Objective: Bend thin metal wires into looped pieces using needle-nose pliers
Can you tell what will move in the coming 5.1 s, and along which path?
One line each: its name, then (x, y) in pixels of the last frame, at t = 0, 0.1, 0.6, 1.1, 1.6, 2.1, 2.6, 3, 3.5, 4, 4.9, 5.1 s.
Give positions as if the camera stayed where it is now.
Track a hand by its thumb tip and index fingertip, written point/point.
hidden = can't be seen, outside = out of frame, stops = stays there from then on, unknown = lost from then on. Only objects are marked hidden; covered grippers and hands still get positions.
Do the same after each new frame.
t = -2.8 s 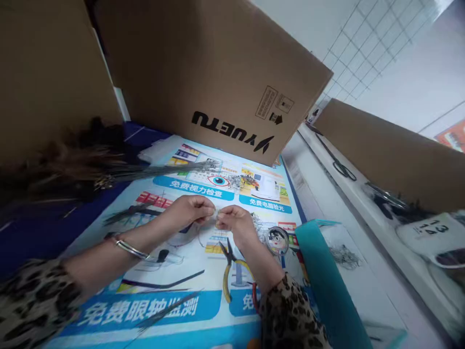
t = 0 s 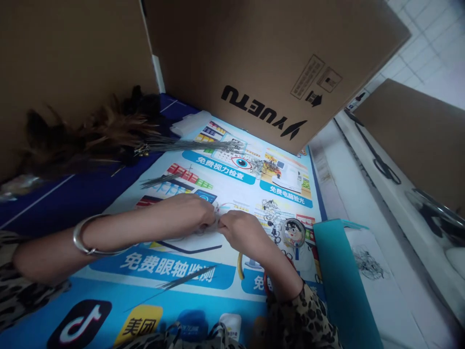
thin looped metal wire: (218, 219) (224, 212) (236, 208) (236, 206) (238, 199) (239, 202) (241, 194) (244, 198) (244, 200) (242, 201) (220, 179) (217, 176)
left hand: (201, 219)/(202, 229) (208, 212)/(209, 223) (225, 205)/(223, 211) (222, 203)/(224, 211) (225, 198)/(226, 202) (227, 198)/(228, 204) (235, 191)/(237, 194) (246, 196)/(242, 196) (246, 198)/(242, 198) (247, 198)/(241, 198) (224, 171)/(219, 173) (220, 172)/(216, 169)
right hand: (223, 227)/(223, 231) (230, 221)/(229, 225) (243, 214)/(240, 215) (245, 212)/(241, 214) (249, 204)/(243, 205) (244, 207)/(241, 210) (247, 198)/(245, 197) (248, 195)/(249, 195) (246, 195)/(248, 197) (247, 195)/(247, 196) (282, 202)/(277, 199) (281, 204)/(276, 206)

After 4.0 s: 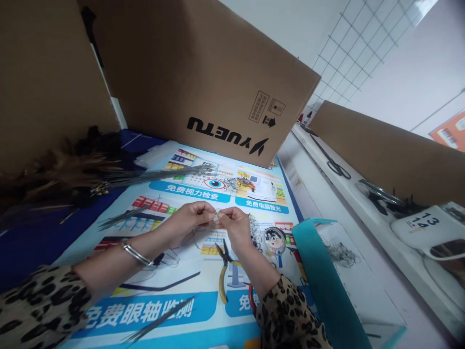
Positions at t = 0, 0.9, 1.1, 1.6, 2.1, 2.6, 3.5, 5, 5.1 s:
yellow-handled needle-nose pliers: (227, 265) (227, 265) (227, 265) (227, 265) (224, 264) (229, 259) (226, 269) (228, 256) (221, 255)
thin looped metal wire: (216, 219) (187, 201) (183, 200) (178, 203) (182, 209) (179, 203) (159, 213) (169, 224) (174, 223)
left hand: (219, 214)/(215, 216) (189, 193)/(186, 196) (185, 194)/(183, 193) (178, 193)/(179, 190) (183, 200)/(181, 204) (180, 193)/(178, 198) (159, 211)/(154, 216) (172, 215)/(163, 223) (177, 214)/(172, 223)
right hand: (220, 213)/(221, 214) (253, 211)/(249, 209) (254, 214)/(251, 217) (249, 231)/(251, 235) (216, 285)/(230, 257) (236, 263)/(238, 258) (231, 285)/(231, 264) (232, 258)/(228, 260) (223, 258)/(218, 259)

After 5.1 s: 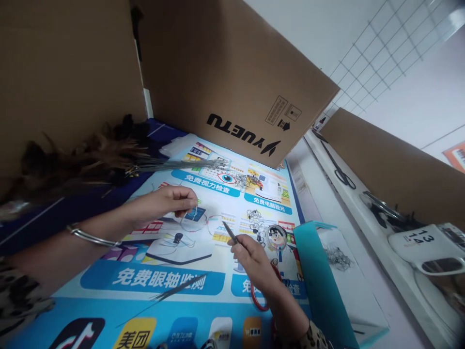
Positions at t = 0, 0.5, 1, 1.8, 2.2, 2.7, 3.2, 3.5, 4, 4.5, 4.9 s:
yellow-handled needle-nose pliers: (236, 241) (238, 228) (234, 232) (232, 232) (235, 235) (234, 233) (231, 234) stops
thin looped metal wire: (195, 209) (218, 212) (216, 217) (216, 221) (217, 215) (216, 222) (213, 225) stops
left hand: (199, 203)/(193, 209) (224, 203)/(218, 210) (222, 208)/(216, 213) (223, 212)/(218, 216) (223, 209)/(218, 210) (222, 211)/(217, 215) (221, 213)/(217, 218) stops
right hand: (235, 245)/(230, 246) (231, 231)/(239, 222) (226, 236)/(236, 226) (227, 236)/(234, 227) (230, 237)/(233, 230) (231, 237)/(236, 226) (228, 240)/(234, 227) (227, 240)/(233, 228) (230, 237)/(234, 228) stops

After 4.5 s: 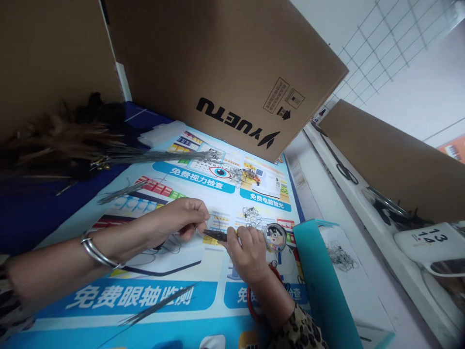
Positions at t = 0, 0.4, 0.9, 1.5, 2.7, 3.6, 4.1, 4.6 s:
yellow-handled needle-nose pliers: (224, 238) (224, 238) (223, 240) (227, 247) (229, 246) (229, 243) stops
right hand: (226, 238)/(229, 229) (224, 239)/(228, 230) (219, 243)/(227, 236) (216, 251)/(221, 247) (219, 250)/(223, 249) (223, 248)/(226, 239) (223, 246)/(229, 242) (227, 244)/(232, 240)

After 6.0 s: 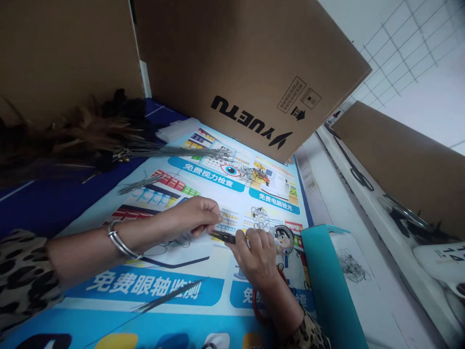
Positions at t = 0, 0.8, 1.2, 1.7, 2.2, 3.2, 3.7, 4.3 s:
yellow-handled needle-nose pliers: (232, 239) (231, 240) (232, 241) (231, 240) (231, 241) (230, 247) (232, 250) (231, 251)
right hand: (229, 244)/(237, 232) (235, 241)/(234, 233) (238, 239)/(236, 234) (236, 239)/(237, 233) (233, 240)/(237, 235) (224, 252)/(230, 250) (224, 254)/(232, 266) (223, 255)/(231, 272)

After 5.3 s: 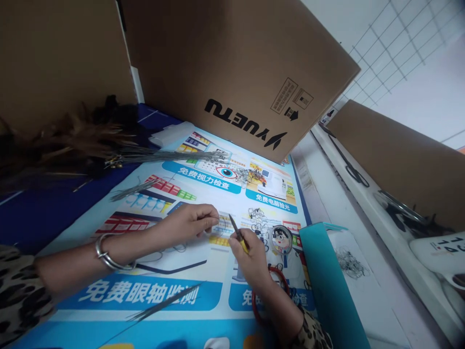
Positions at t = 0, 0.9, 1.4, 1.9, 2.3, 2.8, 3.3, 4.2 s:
yellow-handled needle-nose pliers: (240, 238) (233, 230) stops
thin looped metal wire: (217, 222) (219, 234) (219, 233) (220, 232) (206, 217) (180, 208) (184, 214) hidden
left hand: (218, 220)/(215, 227) (220, 229)/(214, 234) (223, 232)/(213, 236) (223, 231)/(214, 236) (209, 214)/(202, 218) (177, 206)/(174, 210) (177, 211)/(177, 215) (166, 210)/(162, 217)
right hand: (232, 238)/(231, 240) (221, 233)/(223, 237) (221, 234)/(223, 237) (221, 234)/(222, 237) (224, 230)/(222, 236) (222, 232)/(219, 237) stops

